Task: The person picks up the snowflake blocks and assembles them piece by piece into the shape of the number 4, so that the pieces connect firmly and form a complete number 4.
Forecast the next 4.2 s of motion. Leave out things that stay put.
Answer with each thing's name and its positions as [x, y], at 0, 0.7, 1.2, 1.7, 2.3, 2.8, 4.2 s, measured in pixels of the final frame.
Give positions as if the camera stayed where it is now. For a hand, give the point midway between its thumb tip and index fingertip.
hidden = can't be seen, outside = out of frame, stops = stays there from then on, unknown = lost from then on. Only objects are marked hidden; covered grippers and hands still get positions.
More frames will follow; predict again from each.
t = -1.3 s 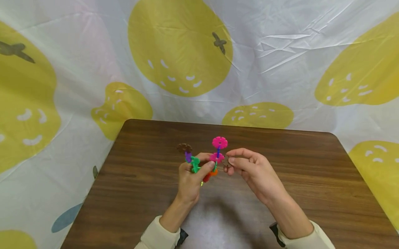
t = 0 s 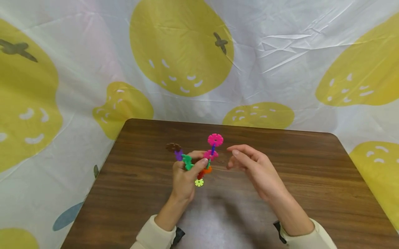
yellow snowflake block: [199, 182] [199, 182] [199, 182] [199, 182] [199, 182] [199, 184] [231, 166]
right hand: [230, 150] [229, 167] [220, 183] [210, 184] [201, 179] [203, 181] [232, 164]

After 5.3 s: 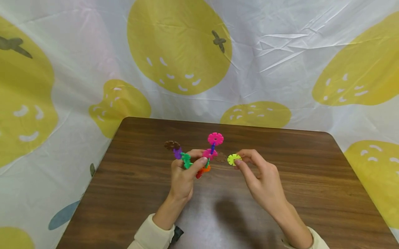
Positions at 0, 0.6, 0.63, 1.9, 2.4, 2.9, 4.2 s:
multicolored snowflake block assembly: [198, 158] [198, 158] [198, 158] [201, 157] [209, 158] [214, 156] [214, 152]
yellow snowflake block: [234, 160] [231, 160] [231, 160] [228, 165] [225, 172] [222, 172] [220, 170]
left hand: [208, 156] [208, 156] [208, 156] [208, 156] [212, 157] [215, 157] [217, 153]
right hand: [236, 158] [233, 158] [233, 158] [229, 165] [224, 172] stops

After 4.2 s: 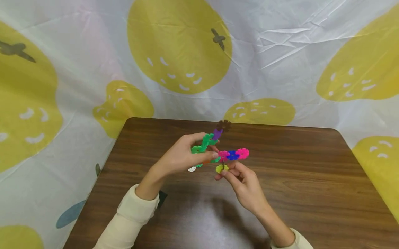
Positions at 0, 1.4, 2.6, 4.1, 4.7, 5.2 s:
multicolored snowflake block assembly: [216, 150] [219, 139] [209, 144] [202, 142] stops
yellow snowflake block: [222, 169] [228, 157] [218, 162] [210, 160] stops
left hand: [218, 151] [205, 151] [214, 150] [205, 148] stops
right hand: [223, 171] [229, 159] [218, 161] [221, 170] [211, 170] [204, 164]

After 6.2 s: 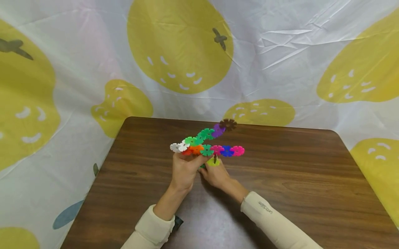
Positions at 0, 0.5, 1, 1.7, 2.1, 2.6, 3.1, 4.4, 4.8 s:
green snowflake block: [203, 166] [208, 171] [217, 174] [237, 164] [251, 155] [239, 147] [227, 145] [216, 140] [214, 139]
right hand: [201, 161] [210, 171] [216, 170] [236, 159] [250, 149] [241, 143] [229, 143] [220, 143] [217, 143]

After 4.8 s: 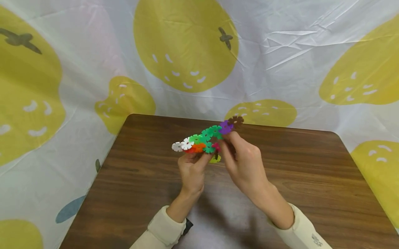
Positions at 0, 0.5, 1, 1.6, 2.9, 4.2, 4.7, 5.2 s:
multicolored snowflake block assembly: [208, 141] [206, 141] [204, 139] [198, 137] [202, 140] stops
yellow snowflake block: [215, 159] [213, 159] [213, 156] [208, 152] [211, 155] stops
green snowflake block: [219, 136] [217, 136] [216, 137] [209, 135] [212, 139] stops
white snowflake block: hidden hidden hidden hidden hidden hidden [202, 168] [211, 171]
left hand: [214, 146] [211, 146] [210, 144] [205, 141] [207, 143] [210, 144] stops
right hand: [222, 141] [219, 140] [218, 142] [225, 179] [212, 177] [197, 163] [199, 163] [210, 167]

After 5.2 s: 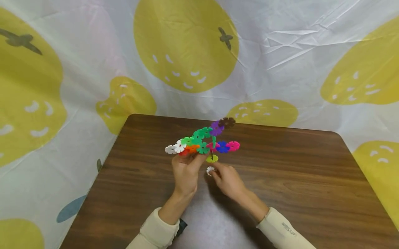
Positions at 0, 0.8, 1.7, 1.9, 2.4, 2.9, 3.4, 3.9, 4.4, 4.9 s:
multicolored snowflake block assembly: [203, 142] [202, 143] [203, 145] [203, 144] [206, 146] [208, 146] [207, 146] [206, 145] [208, 146] [210, 148]
yellow snowflake block: [212, 158] [210, 161] [211, 163] [212, 163] [215, 164] [216, 165] [215, 166] [214, 165] [215, 166] [216, 171]
green snowflake block: [214, 141] [213, 141] [214, 144] [215, 144] [219, 144] [220, 146] [219, 146] [218, 146] [219, 148] [222, 151]
white snowflake block: [211, 171] [227, 159] [241, 139] [239, 135] [231, 135] [227, 138] [222, 139] [220, 139] [223, 141] [224, 142]
left hand: [209, 146] [208, 149] [209, 150] [209, 150] [213, 151] [214, 151] [213, 151] [213, 150] [214, 152] [217, 156]
right hand: [211, 167] [228, 158] [244, 140] [243, 137] [237, 134] [232, 135] [227, 136] [224, 138] [232, 132] [234, 126]

